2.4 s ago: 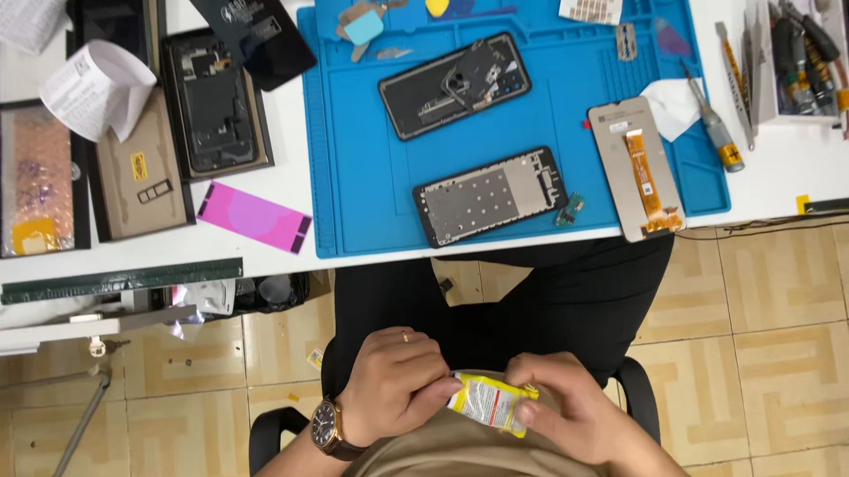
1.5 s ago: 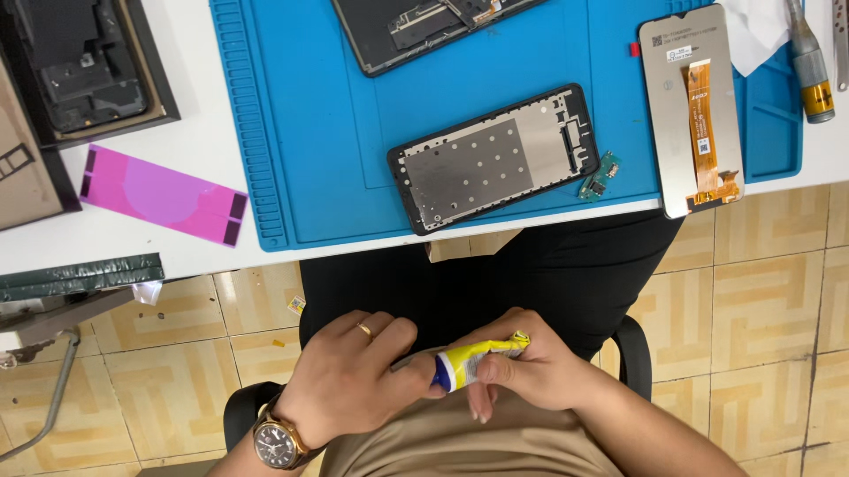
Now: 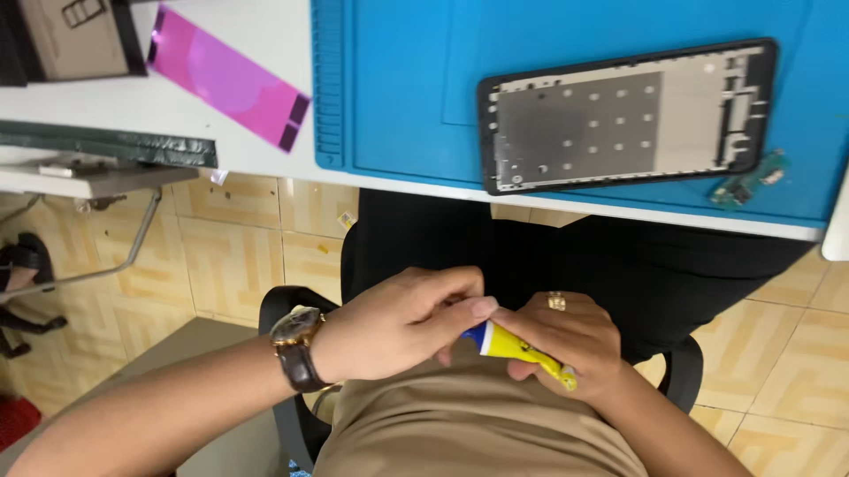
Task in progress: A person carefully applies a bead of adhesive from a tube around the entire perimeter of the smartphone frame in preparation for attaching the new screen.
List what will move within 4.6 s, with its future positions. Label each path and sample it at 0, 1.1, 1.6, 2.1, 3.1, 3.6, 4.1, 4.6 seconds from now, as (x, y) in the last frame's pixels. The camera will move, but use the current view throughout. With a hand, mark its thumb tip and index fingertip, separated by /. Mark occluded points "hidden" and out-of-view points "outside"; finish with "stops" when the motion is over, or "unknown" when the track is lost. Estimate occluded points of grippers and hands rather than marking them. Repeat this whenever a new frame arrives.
yellow glue tube: (517, 348) (581, 314) (609, 311) (598, 319) outside (702, 318) (572, 255) (546, 245)
blue glue cap with pin: hidden (391, 228) (455, 56) stops
black phone frame with silver plate: (626, 117) (626, 117) (626, 117) (626, 117) outside (521, 226) (459, 262) (465, 260)
left hand: (488, 311)/(461, 333) (400, 240)/(336, 249) (525, 225)/(486, 60) (557, 193)/(539, 27) outside (435, 206)/(592, 171) (387, 225)/(499, 243) (392, 224)/(499, 241)
right hand: (508, 375)/(495, 316) (608, 334)/(544, 303) (651, 325)/(554, 304) (638, 335)/(536, 315) outside/(766, 422) (657, 340)/(680, 251) (578, 253)/(583, 211) (555, 253)/(566, 207)

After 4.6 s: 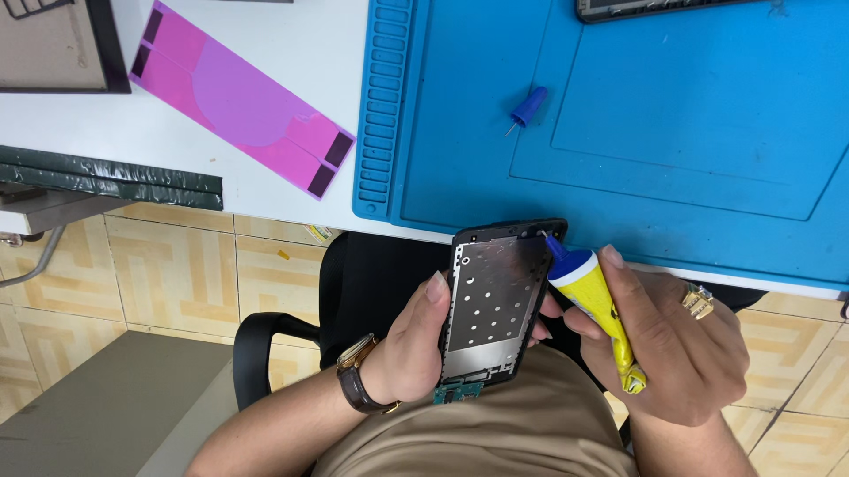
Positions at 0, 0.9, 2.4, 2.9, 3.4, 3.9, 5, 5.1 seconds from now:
yellow glue tube: (594, 302) (601, 288) (608, 292) (594, 305) (588, 319) (605, 297) (591, 314) (592, 318)
left hand: (442, 285)/(542, 294) (443, 280)/(542, 284) (455, 312)/(551, 294) (464, 334)/(544, 275) (462, 329)/(526, 271) (471, 333)/(555, 282) (466, 329)/(532, 270) (464, 323)/(521, 265)
right hand: (604, 312)/(616, 263) (584, 302)/(621, 255) (588, 306)/(628, 264) (575, 313)/(621, 277) (568, 324)/(614, 291) (578, 308)/(628, 266) (572, 318)/(619, 287) (573, 323)/(618, 291)

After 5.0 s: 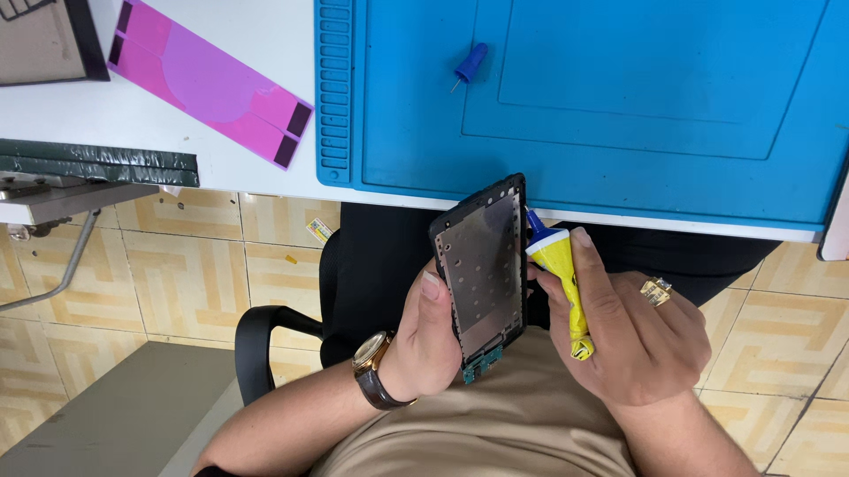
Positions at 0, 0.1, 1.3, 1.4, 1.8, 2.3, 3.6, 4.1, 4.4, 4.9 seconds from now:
yellow glue tube: (558, 272) (559, 275) (557, 324) (558, 328) (557, 346) (558, 363) outside (843, 358) (688, 283) (585, 225)
black phone frame with silver plate: (480, 273) (480, 272) (480, 276) (481, 276) (480, 275) (477, 269) outside outside (412, 308) (405, 295)
left hand: (429, 287)/(500, 234) (430, 284)/(490, 231) (426, 283)/(512, 234) (425, 282)/(517, 243) (424, 281)/(517, 246) (422, 277)/(505, 231) outside outside (445, 406)/(351, 276) (442, 410)/(319, 277)
right hand: (541, 277)/(583, 242) (542, 283)/(583, 247) (547, 330)/(578, 293) (546, 335)/(578, 300) (548, 352)/(575, 319) (549, 367)/(575, 336) outside outside/(765, 362) (686, 288)/(655, 249) (568, 223)/(587, 185)

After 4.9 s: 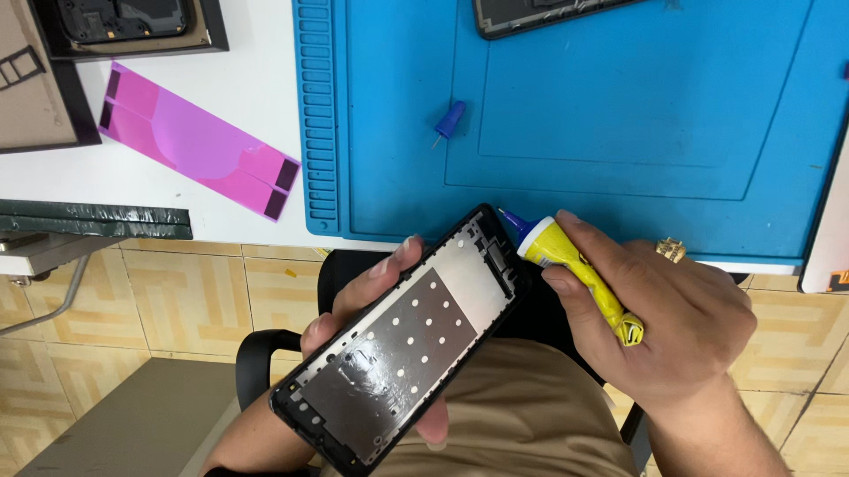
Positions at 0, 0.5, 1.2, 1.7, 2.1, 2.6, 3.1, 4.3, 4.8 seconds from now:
yellow glue tube: (573, 268) (557, 263) (555, 268) (558, 283) (563, 300) (573, 320) (571, 332) (507, 262) (504, 258)
black phone frame with silver plate: (402, 342) (399, 335) (397, 339) (398, 341) (399, 344) (418, 356) (435, 360) (430, 323) (430, 321)
left hand: (440, 451)/(317, 333) (442, 453)/(320, 340) (449, 448)/(316, 335) (458, 443)/(320, 332) (453, 447)/(321, 339) (478, 442)/(352, 368) (494, 448)/(372, 408) (491, 359)/(421, 461) (485, 356)/(431, 459)
right hand: (557, 265)/(574, 229) (542, 262)/(559, 228) (541, 266)/(562, 233) (552, 285)/(568, 251) (564, 298)/(575, 268) (569, 321)/(585, 289) (566, 331)/(584, 300) (494, 263)/(515, 224) (490, 260)/(511, 223)

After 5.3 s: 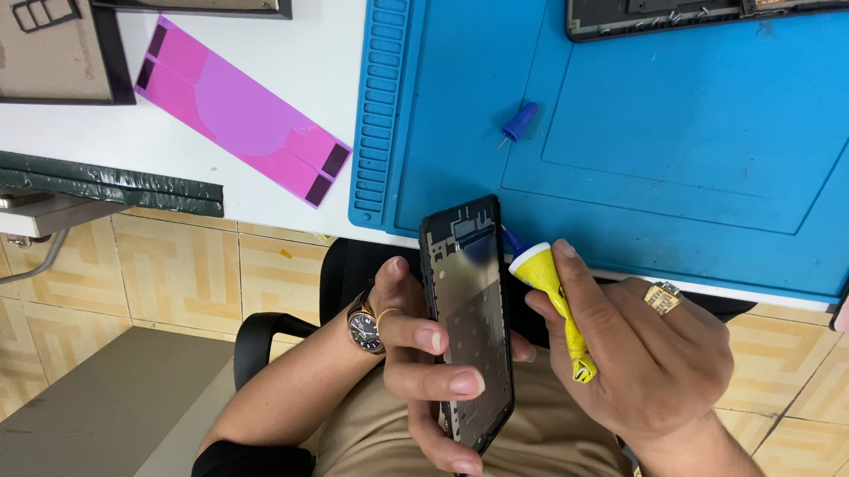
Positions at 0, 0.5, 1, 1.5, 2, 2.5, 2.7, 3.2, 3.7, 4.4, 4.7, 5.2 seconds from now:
yellow glue tube: (547, 291) (546, 324) (551, 361) (549, 403) (550, 429) (551, 441) (550, 436) outside (719, 435) (631, 288) (623, 289) (625, 280)
black phone frame with silver plate: (468, 325) (468, 325) (467, 320) (464, 320) (458, 319) (453, 315) (455, 312) (430, 380) (548, 395) (540, 379) stops
left hand: (519, 364)/(471, 463) (514, 361)/(472, 456) (489, 387)/(473, 451) (468, 418)/(475, 448) (526, 354)/(467, 454) (522, 347)/(467, 450) (523, 343)/(472, 446) outside/(335, 305) (488, 353)/(633, 338) (494, 327)/(619, 339) (494, 327)/(616, 338) (497, 326)/(608, 341)
right hand: (536, 297)/(560, 258) (539, 323)/(559, 291) (538, 360)/(563, 327) (534, 405)/(563, 364) (532, 428)/(562, 394) (534, 437)/(566, 410) (535, 437)/(565, 409) (722, 459)/(710, 455) unknown

